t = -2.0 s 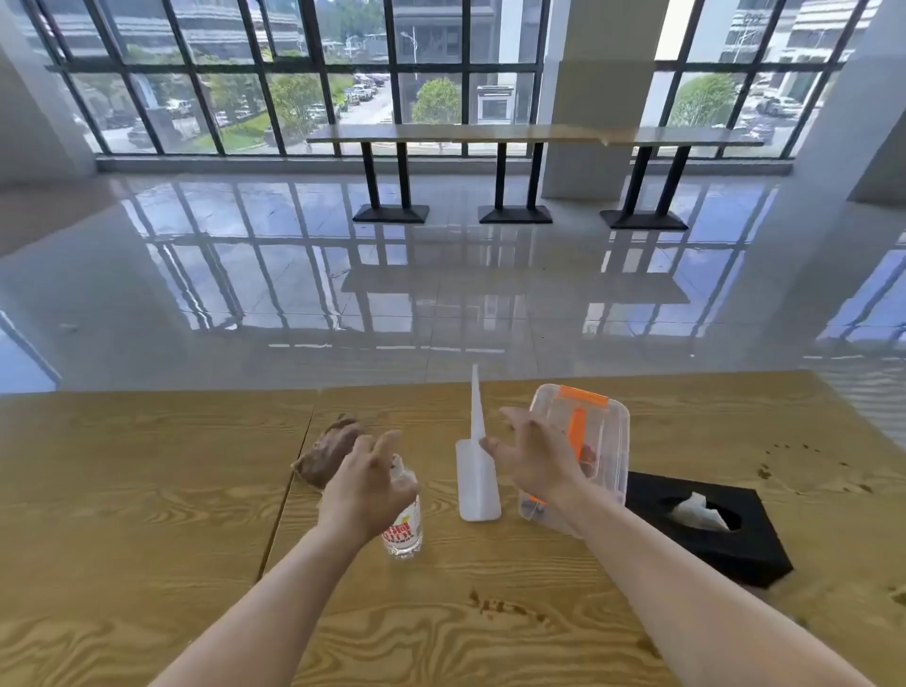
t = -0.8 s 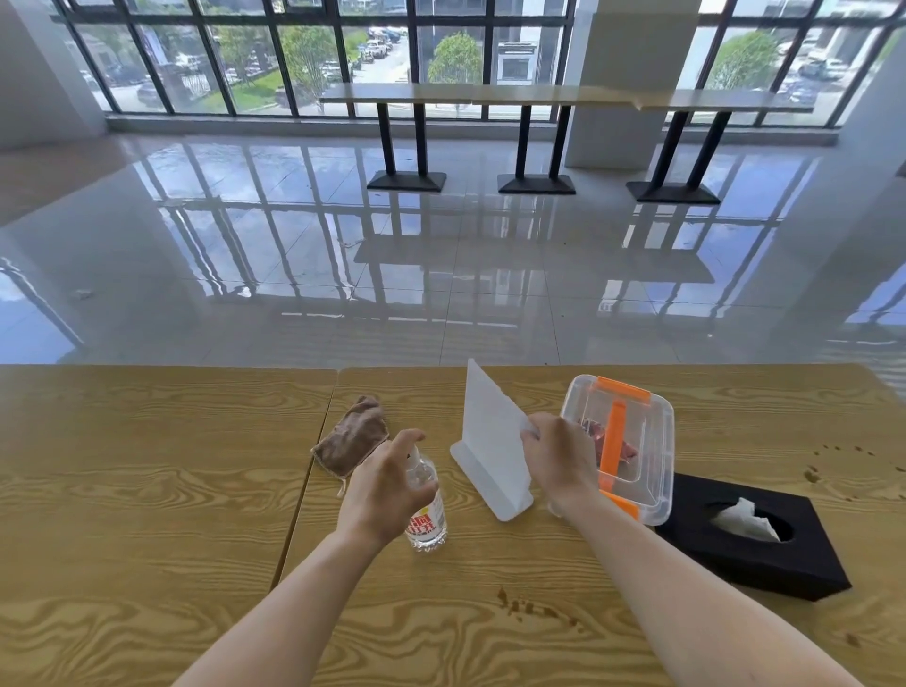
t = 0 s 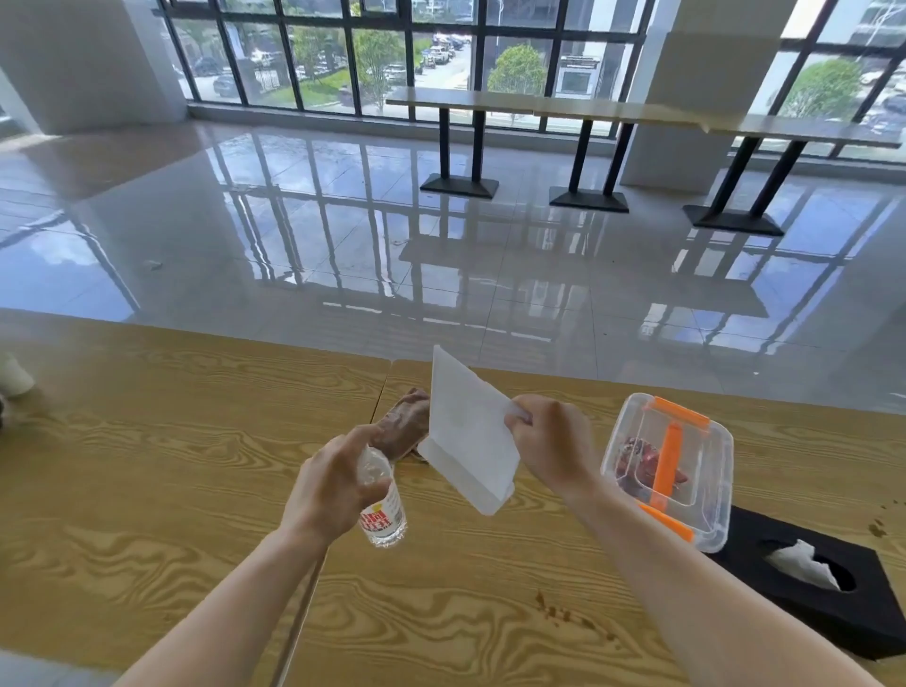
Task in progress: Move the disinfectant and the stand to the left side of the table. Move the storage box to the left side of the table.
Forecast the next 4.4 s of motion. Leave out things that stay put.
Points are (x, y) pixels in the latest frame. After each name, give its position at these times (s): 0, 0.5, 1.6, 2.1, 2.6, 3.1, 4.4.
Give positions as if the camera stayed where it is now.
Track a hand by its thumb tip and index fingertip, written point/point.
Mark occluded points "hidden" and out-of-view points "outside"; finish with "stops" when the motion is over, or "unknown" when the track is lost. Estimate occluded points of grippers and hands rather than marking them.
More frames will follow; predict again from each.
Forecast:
clear disinfectant spray bottle: (379, 507) (266, 499) (193, 448) (190, 440) (195, 442) stops
white plastic sign stand: (470, 431) (359, 417) (269, 387) (261, 391) (265, 397) stops
left hand: (385, 479)/(379, 428) (270, 467)/(257, 420) (190, 419)/(178, 385) (186, 409)/(175, 377) (193, 408)/(177, 376) (208, 387)/(183, 349) (539, 454)/(533, 403)
right hand: (520, 420)/(526, 434) (409, 401)/(405, 414) (307, 367)/(302, 376) (294, 363)/(279, 372) (285, 374)/(286, 373) (301, 369)/(316, 350) (648, 481)/(657, 467)

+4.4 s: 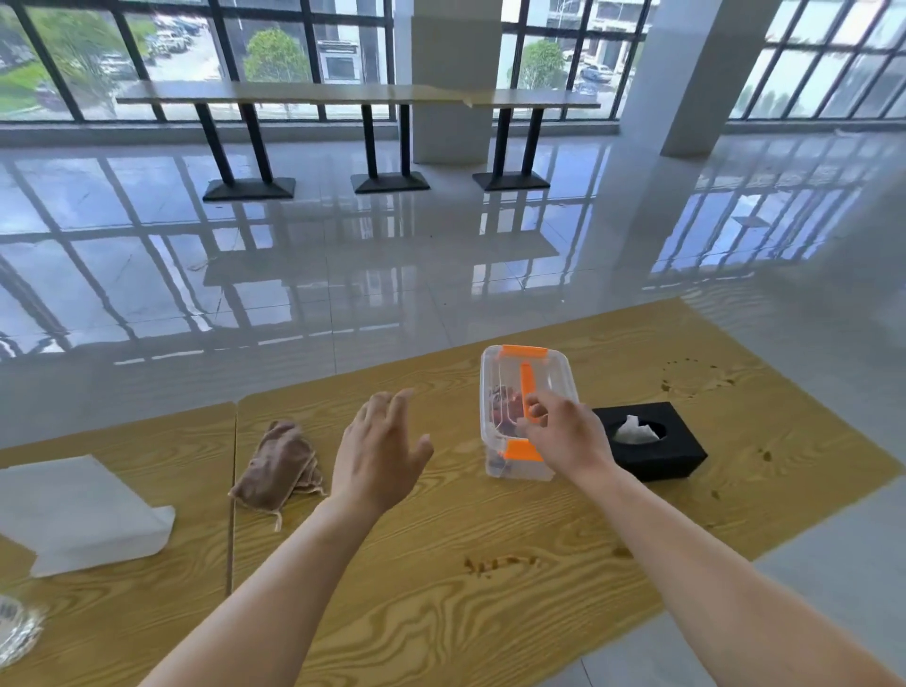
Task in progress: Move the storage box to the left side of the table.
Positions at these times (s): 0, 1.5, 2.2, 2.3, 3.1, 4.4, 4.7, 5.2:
clear storage box with orange handle: (524, 405) (473, 424) (323, 479) (299, 493) (118, 655) outside stops
left hand: (426, 435)/(404, 390) (450, 415)/(457, 421) (264, 500)/(270, 519) (232, 522)/(241, 540) outside (56, 649)/(21, 607) (142, 577)/(109, 533) (299, 502)/(278, 451)
right hand: (521, 419)/(524, 404) (513, 383)/(518, 388) (350, 432)/(358, 433) (323, 447)/(332, 447) (130, 602)/(153, 585) (146, 595)/(179, 559) (210, 543)/(231, 506) (349, 502)/(363, 464)

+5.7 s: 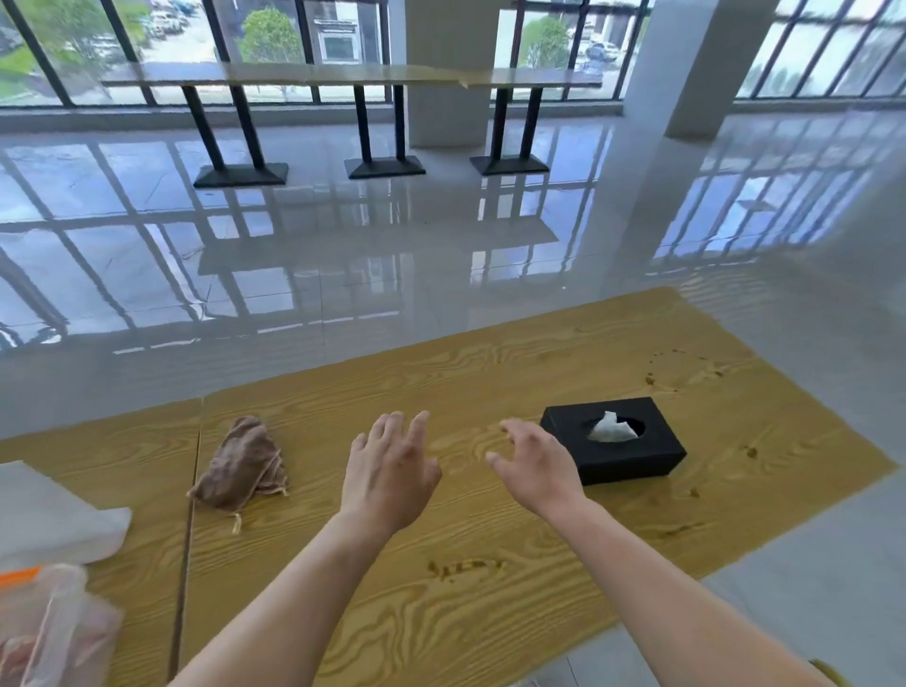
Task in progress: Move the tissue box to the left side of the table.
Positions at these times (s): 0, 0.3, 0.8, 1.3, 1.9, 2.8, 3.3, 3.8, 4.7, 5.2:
black tissue box: (614, 438) (614, 438) (592, 448) (592, 452) (513, 439) (244, 423) (167, 421) (149, 435) (124, 444) (121, 437)
left hand: (435, 454)/(419, 406) (526, 428)/(505, 392) (572, 415)/(538, 397) (578, 429)/(545, 412) (496, 431)/(468, 417) (200, 444)/(163, 440) (157, 446)/(116, 448) (162, 449)/(93, 461) (181, 462)/(110, 457) (177, 464)/(126, 439)
right hand: (490, 447)/(503, 421) (581, 417)/(588, 395) (629, 413)/(644, 393) (634, 425)/(648, 411) (552, 406)/(559, 386) (266, 374)/(272, 355) (183, 378)/(180, 366) (156, 400)/(163, 384) (139, 399)/(135, 380) (174, 386)/(181, 373)

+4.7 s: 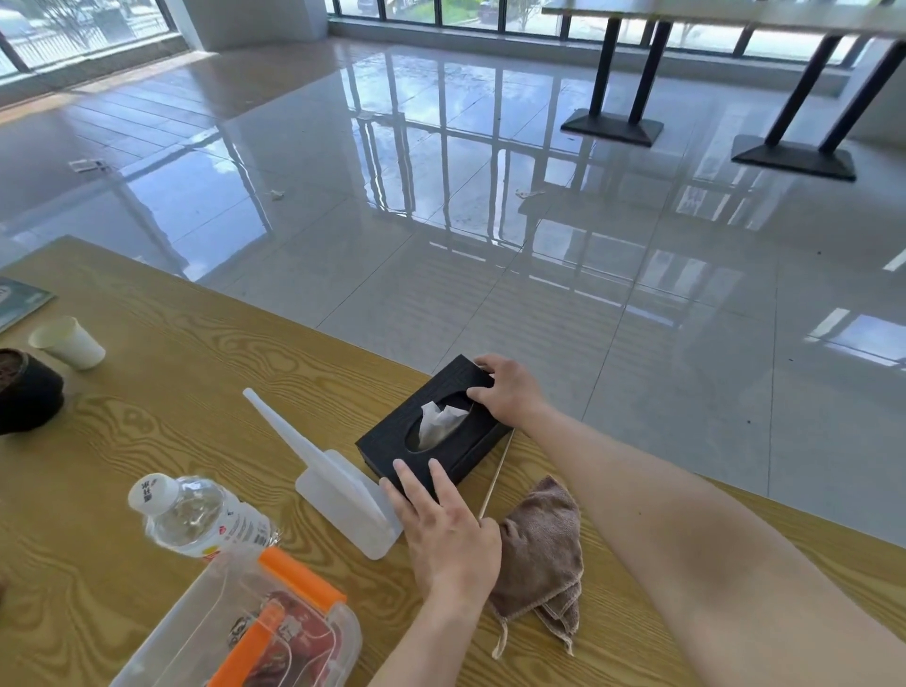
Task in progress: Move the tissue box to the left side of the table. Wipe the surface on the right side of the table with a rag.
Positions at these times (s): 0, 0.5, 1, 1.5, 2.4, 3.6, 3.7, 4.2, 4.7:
brown cloth rag: (539, 557) (539, 557) (545, 555) (595, 606) outside outside outside outside outside
left hand: (481, 512)/(426, 457) (479, 516)/(447, 448) (514, 527)/(488, 501) (538, 572)/(531, 593) outside/(584, 677) outside outside outside outside
right hand: (471, 391)/(475, 363) (512, 405)/(520, 384) (586, 547)/(582, 522) (608, 598)/(639, 608) outside outside outside outside outside

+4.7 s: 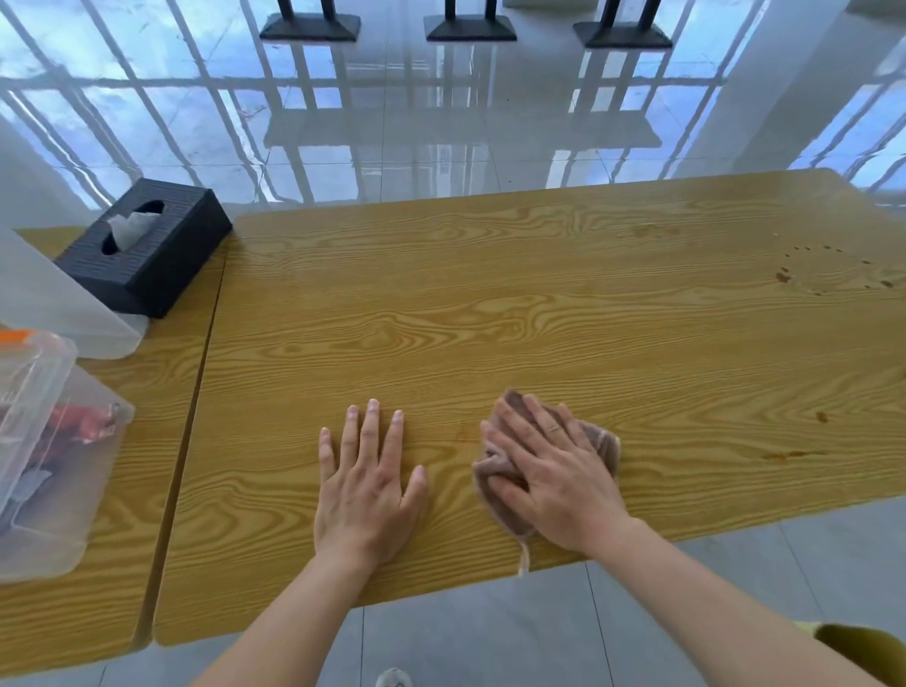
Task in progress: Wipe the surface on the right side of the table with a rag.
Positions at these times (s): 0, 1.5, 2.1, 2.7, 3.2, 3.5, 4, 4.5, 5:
brown cloth rag: (541, 460) (793, 461) (780, 451) (830, 417) (870, 410) outside outside (889, 395) (895, 375)
left hand: (422, 465)/(395, 408) (645, 425)/(615, 377) (676, 402)/(652, 354) (718, 386)/(688, 339) (728, 384)/(704, 337) (765, 368)/(736, 326) stops
right hand: (492, 478)/(487, 423) (751, 428)/(768, 399) (734, 443)/(731, 396) (781, 396)/(788, 361) (827, 377)/(848, 354) (865, 417)/(868, 383) (897, 414)/(895, 376) (841, 383)/(841, 343) (851, 362)/(854, 329)

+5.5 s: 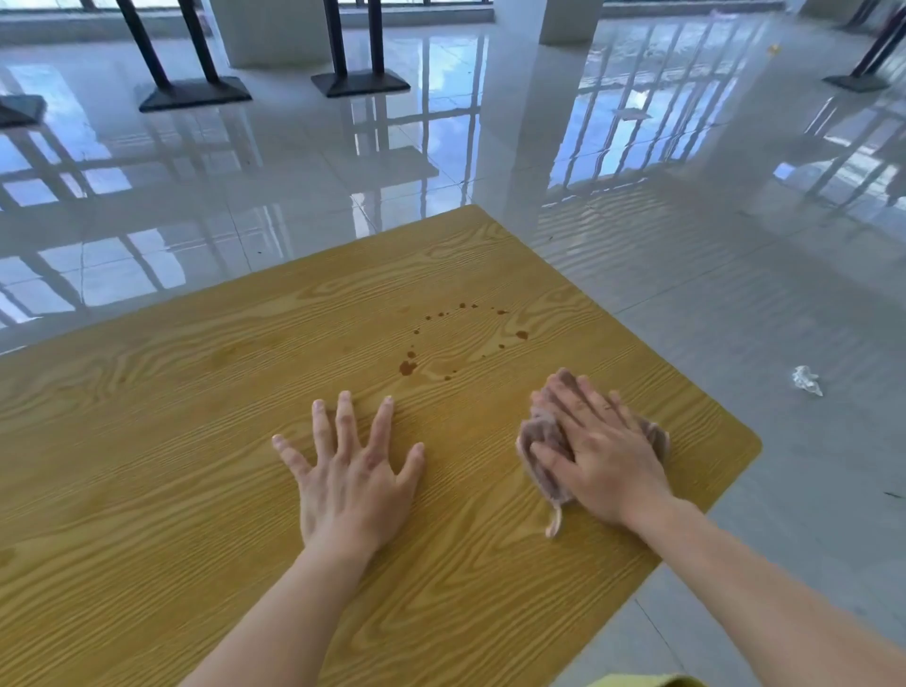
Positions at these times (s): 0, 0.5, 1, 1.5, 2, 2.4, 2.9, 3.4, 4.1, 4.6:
brown cloth rag: (585, 439) (581, 401) (565, 386) (530, 379) (559, 347) (550, 362) (527, 358) (500, 339) (487, 308) (513, 351)
left hand: (420, 441)/(384, 391) (422, 438)/(385, 386) (414, 435)/(383, 388) (409, 430)/(377, 382) (407, 429)/(360, 382) (390, 405)/(349, 364) (388, 397)/(338, 353) stops
right hand: (538, 443)/(539, 389) (544, 399)/(543, 351) (529, 392)/(526, 342) (489, 385)/(488, 337) (519, 338)/(531, 304) (513, 364)/(511, 320) (492, 368)/(485, 321) (465, 345)/(454, 306) (450, 298)/(455, 270) (466, 345)/(477, 306)

